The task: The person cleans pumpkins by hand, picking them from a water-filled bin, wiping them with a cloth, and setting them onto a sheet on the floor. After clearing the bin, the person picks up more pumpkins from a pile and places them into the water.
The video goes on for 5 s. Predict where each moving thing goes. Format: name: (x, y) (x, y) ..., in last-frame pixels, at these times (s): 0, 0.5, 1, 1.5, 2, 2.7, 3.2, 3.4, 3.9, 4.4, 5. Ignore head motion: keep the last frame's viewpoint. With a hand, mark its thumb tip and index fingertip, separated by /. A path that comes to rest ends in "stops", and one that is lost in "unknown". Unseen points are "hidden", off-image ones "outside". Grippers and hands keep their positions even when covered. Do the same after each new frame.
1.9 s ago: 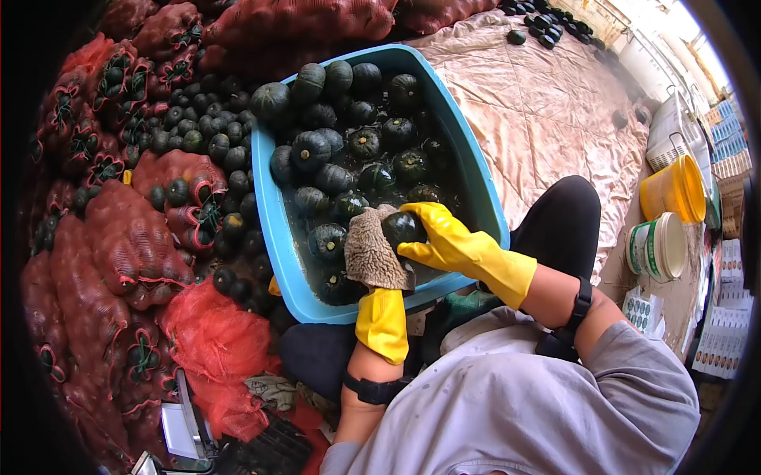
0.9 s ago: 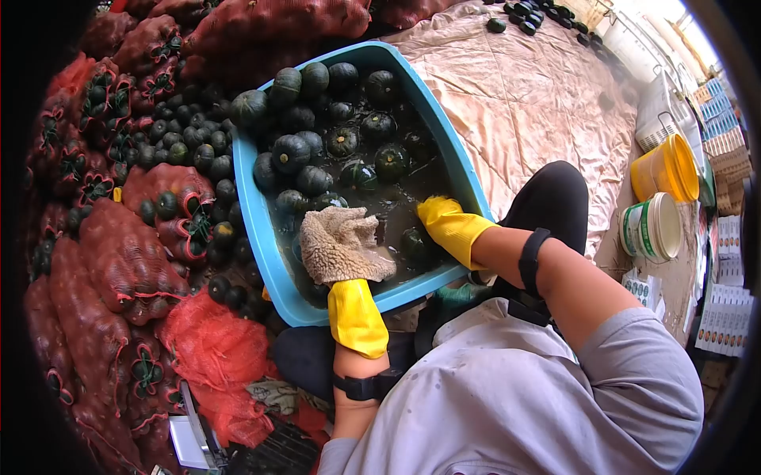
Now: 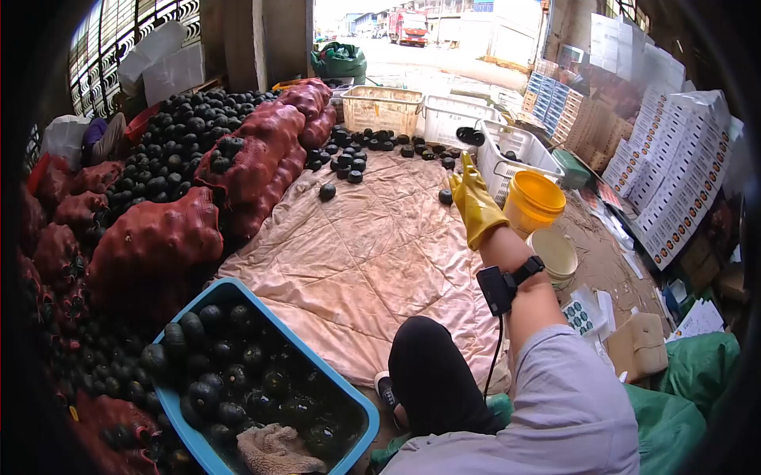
beige cloth: (278, 451) (272, 454) (275, 450) (272, 459) (271, 459) (267, 459) (274, 458) (258, 461) (284, 457) (268, 457) (278, 451)
dark green pumpkin: hidden hidden (271, 380) (282, 447) (275, 448) (275, 444) (277, 436) (276, 449) (268, 426) (303, 431) (523, 143)
left hand: (306, 432)/(282, 424) (293, 436)/(287, 437) (291, 440)/(280, 433) (277, 432)/(276, 425) (267, 436)/(267, 420) (249, 438)/(254, 430) (263, 438)/(260, 430) (272, 440)/(260, 435) (289, 430)/(259, 423) (260, 432)/(267, 435) (245, 431)/(272, 423)
right hand: (414, 162)/(411, 162) (278, 376)/(265, 368) (274, 399)/(258, 375) (272, 447)/(262, 428) (262, 454)/(252, 438) (274, 448)/(266, 432) (280, 449)/(266, 429) (271, 455)/(262, 433) (265, 432)/(256, 406) (297, 414)/(281, 423) (448, 165)/(443, 170)

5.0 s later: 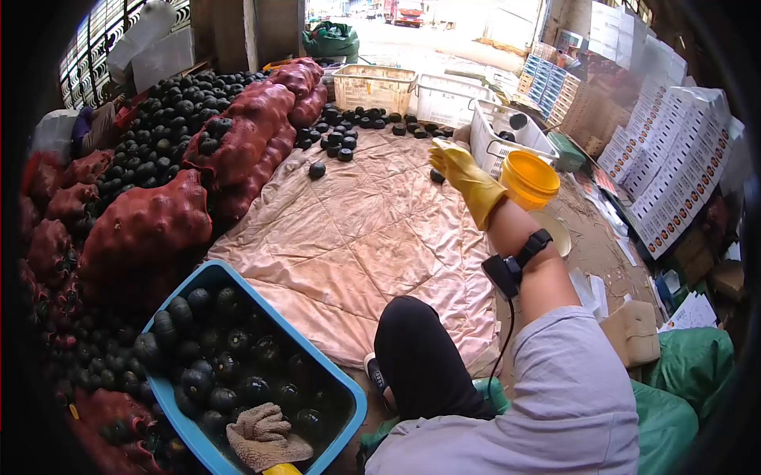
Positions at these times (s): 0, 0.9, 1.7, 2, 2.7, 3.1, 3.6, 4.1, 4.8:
beige cloth: (266, 437) (266, 435) (265, 450) (274, 448) (251, 450) (258, 450) (244, 454) (267, 448) (249, 447)
brownish green pumpkin: hidden hidden (261, 425) (257, 419) (269, 436) (271, 435) (258, 436) (253, 414) (285, 419)
left hand: (234, 417)/(259, 408) (275, 422)/(275, 419) (254, 424)/(261, 404) (256, 419)/(254, 399) (266, 429)/(250, 423) (277, 429)/(255, 418) (267, 426)/(257, 422) (273, 413)/(247, 408) (243, 424)/(252, 427)
right hand: (438, 142)/(433, 146) (315, 405)/(303, 386) (262, 437)/(244, 409) (256, 434)/(238, 405) (283, 448)/(254, 426) (282, 453)/(253, 426) (256, 440)/(252, 417) (251, 408)/(247, 381) (287, 383)/(265, 418)

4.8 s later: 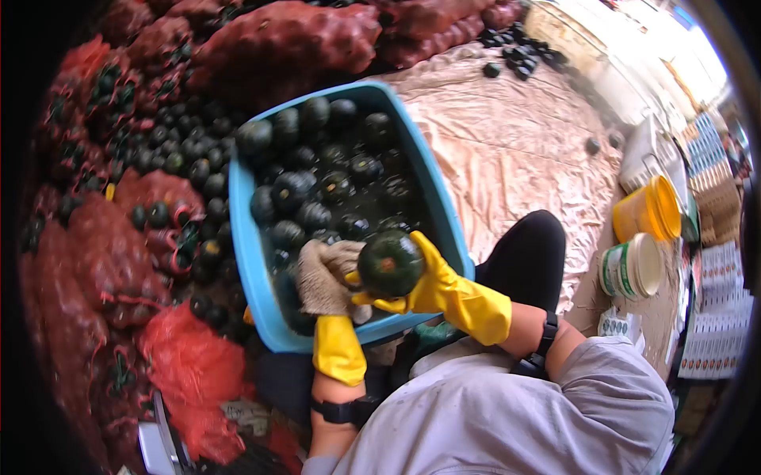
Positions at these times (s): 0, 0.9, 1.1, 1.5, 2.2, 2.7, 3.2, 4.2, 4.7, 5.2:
beige cloth: (328, 277) (325, 285) (322, 282) (329, 277) (358, 281) (335, 263) (334, 277) (331, 288) (338, 281) (322, 273)
dark green pumpkin: hidden hidden hidden (384, 232) (377, 229) (362, 287) (350, 271) (355, 256) (360, 251) (524, 61)
left hand: (342, 248)/(348, 256) (366, 290)/(364, 273) (349, 295)/(346, 269) (337, 260)/(332, 261) (358, 243)/(364, 231) (358, 251)/(366, 230) (356, 248)/(355, 240) (354, 252)/(342, 238) (371, 260)/(347, 234) (352, 267)/(342, 265)
right hand: (419, 228)/(366, 253) (424, 201)/(410, 184) (387, 261)/(381, 218) (377, 250)/(378, 220) (360, 246)/(371, 208) (351, 308)/(350, 261) (339, 289)/(333, 251) (353, 269)/(362, 224) (349, 264)/(364, 225) (410, 208)/(400, 194)

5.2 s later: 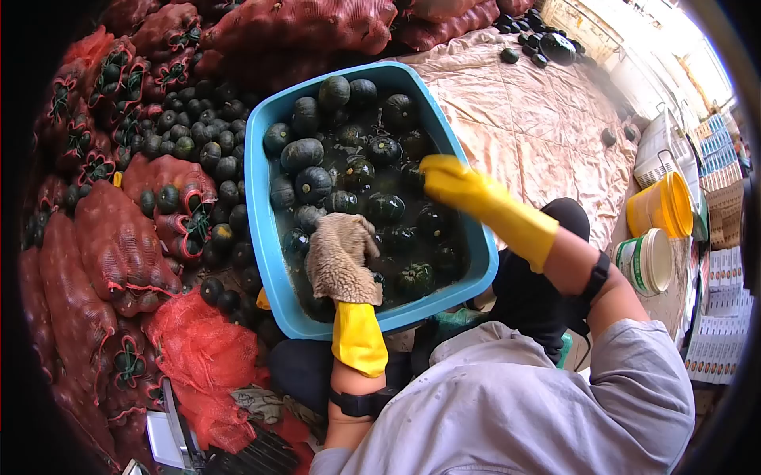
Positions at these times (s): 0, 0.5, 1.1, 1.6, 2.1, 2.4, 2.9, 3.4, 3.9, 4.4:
beige cloth: (341, 258) (357, 255) (370, 271) (363, 270) (358, 270) (369, 272) (361, 260) (349, 262) (350, 259) (342, 262)
dark green pumpkin: hidden (410, 225) (374, 225) (375, 237) (376, 246) (379, 237) (713, 136) hidden hidden hidden
left hand: (373, 251)/(362, 249) (377, 241)/(370, 243) (370, 226)/(389, 208) (347, 226)/(365, 218) (372, 234)/(369, 228) (358, 225)/(383, 218) (334, 225)/(377, 227) (365, 238)/(358, 232) (374, 253)/(369, 239) (361, 227)/(367, 216)
right hand: (438, 191)/(428, 176) (393, 235)/(397, 214) (357, 250)/(356, 216) (369, 231)/(369, 206) (370, 265)/(367, 223) (365, 252)/(374, 213) (649, 111)/(643, 105) (379, 163)/(378, 141) (394, 191)/(378, 155) (362, 249)/(357, 217)

